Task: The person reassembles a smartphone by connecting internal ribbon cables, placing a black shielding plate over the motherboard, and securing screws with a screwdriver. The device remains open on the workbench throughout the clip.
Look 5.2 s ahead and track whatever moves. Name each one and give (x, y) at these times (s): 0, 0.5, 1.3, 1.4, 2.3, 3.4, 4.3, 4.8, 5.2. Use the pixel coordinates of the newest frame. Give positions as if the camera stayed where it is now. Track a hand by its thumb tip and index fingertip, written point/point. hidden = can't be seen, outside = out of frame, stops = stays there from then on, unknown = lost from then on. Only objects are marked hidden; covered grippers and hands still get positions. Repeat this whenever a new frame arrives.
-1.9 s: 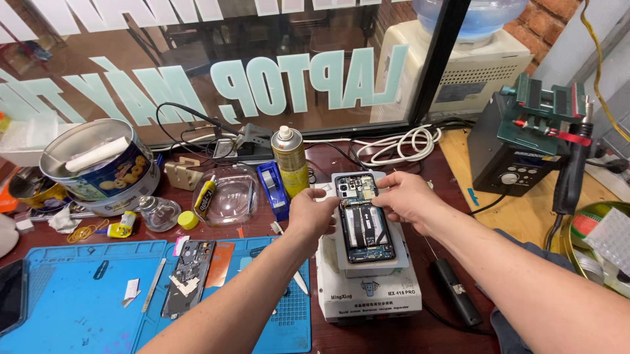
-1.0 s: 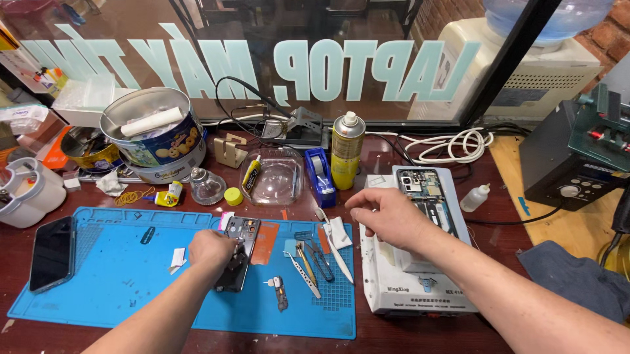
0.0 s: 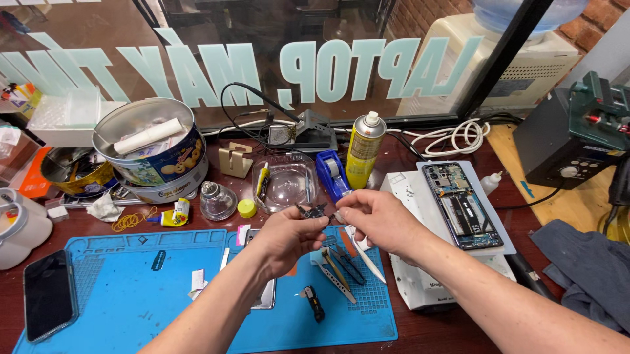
small black plastic phone bracket: (311, 210) (295, 250) (299, 243) stops
tiny front camera module: hidden hidden hidden (286, 206) (446, 172) (425, 162) stops
left hand: (324, 220)/(318, 220) (287, 248)/(277, 253) (259, 221)/(253, 220) (283, 205)/(282, 205) (432, 172)/(425, 174) (420, 164)/(412, 163) (424, 166)/(423, 164) stops
right hand: (342, 213)/(336, 210) (360, 211)/(352, 210) (363, 202)/(357, 201) (364, 196)/(359, 191) (464, 170)/(456, 167) (435, 165)/(432, 164) (430, 161)/(431, 164) (435, 168)/(431, 165) (435, 167)/(430, 164)

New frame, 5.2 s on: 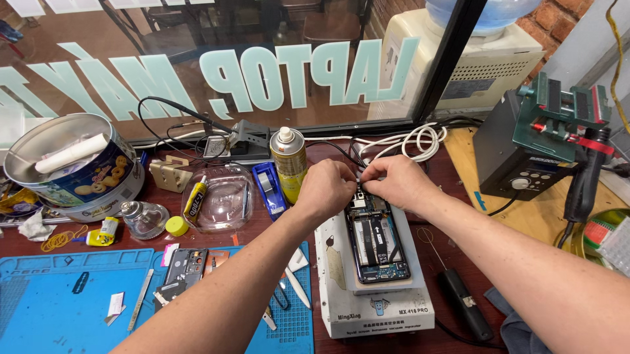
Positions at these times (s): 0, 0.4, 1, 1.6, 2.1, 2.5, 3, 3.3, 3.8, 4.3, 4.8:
left hand: (350, 184)/(352, 182) (353, 187)/(351, 182) (344, 178)/(342, 176) (357, 184)/(349, 175) (352, 184)/(353, 181) (354, 185)/(352, 184) (337, 177)/(341, 180) (342, 182)/(345, 178) (352, 212)/(337, 189) (355, 222)/(335, 186) (357, 218)/(336, 186)

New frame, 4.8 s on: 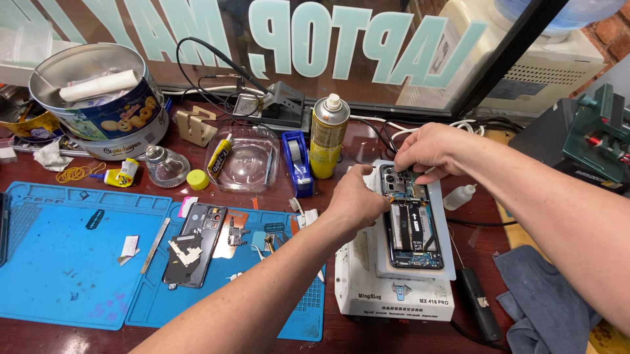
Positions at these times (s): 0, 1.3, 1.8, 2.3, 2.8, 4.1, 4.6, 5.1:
left hand: (389, 205)/(369, 169) (388, 207)/(370, 170) (388, 206)/(369, 170) (389, 205)/(369, 170) (388, 205)/(369, 170) (385, 170)/(379, 168) (383, 170)/(381, 166) (374, 165)/(370, 158)

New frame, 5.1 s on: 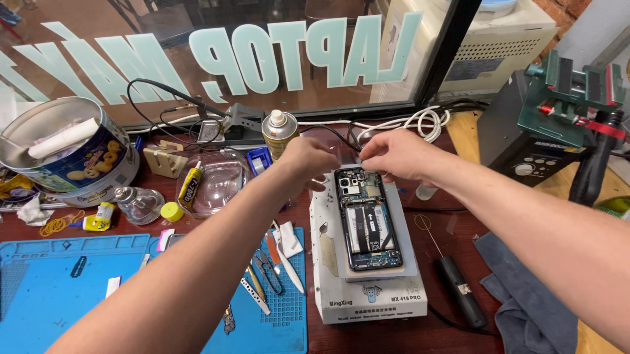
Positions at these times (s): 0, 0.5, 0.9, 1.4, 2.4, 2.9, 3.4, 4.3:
left hand: (338, 168)/(336, 161) (351, 198)/(341, 193) (355, 202)/(344, 195) (351, 200)/(342, 192) (348, 203)/(337, 190) (349, 203)/(339, 190) (349, 193)/(343, 192) (368, 199)/(332, 181)
right hand: (368, 167)/(364, 163) (381, 189)/(380, 176) (387, 188)/(383, 179) (390, 192)/(384, 187) (365, 215)/(354, 202) (366, 218)/(356, 206) (367, 220)/(358, 205) (380, 195)/(385, 194)

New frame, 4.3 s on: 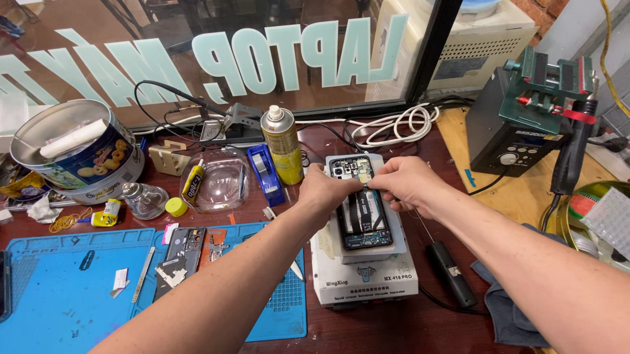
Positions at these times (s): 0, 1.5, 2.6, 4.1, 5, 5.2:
small black plastic phone bracket: (217, 250) (217, 248) (365, 167) (353, 156) (362, 160) (360, 161)
left hand: (360, 187)/(327, 173) (225, 251)/(209, 251) (363, 170)/(364, 165) (342, 158)/(340, 159) (355, 168)/(347, 159) (355, 167)/(346, 159)
right hand: (372, 183)/(376, 182) (357, 202)/(363, 192) (374, 160)/(365, 167) (367, 162)/(368, 155) stops

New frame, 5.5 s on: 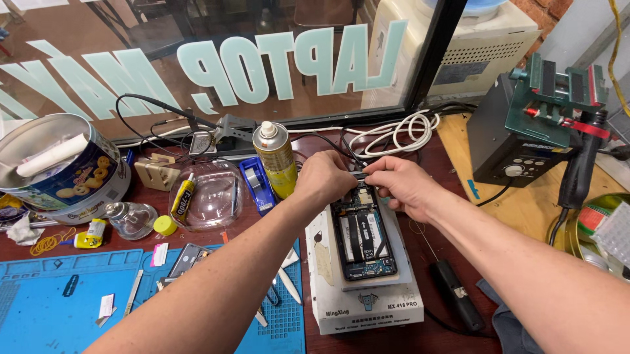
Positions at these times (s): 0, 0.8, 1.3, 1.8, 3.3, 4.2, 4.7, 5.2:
silver metal shielding plate: hidden hidden hidden hidden (170, 296) (171, 298) (263, 263) (361, 201)
left hand: (352, 183)/(345, 174) (333, 170)/(335, 166) (335, 178)/(334, 173) (333, 177)/(333, 171) (161, 283)/(153, 273) (170, 285)/(157, 280) (252, 256)/(243, 253) (327, 214)/(325, 199)
right hand: (368, 179)/(366, 174) (367, 185)/(366, 174) (366, 182)/(366, 176) (361, 182)/(369, 177) (355, 229)/(363, 208) (358, 237)/(365, 218) (349, 217)/(342, 235) (374, 199)/(371, 189)

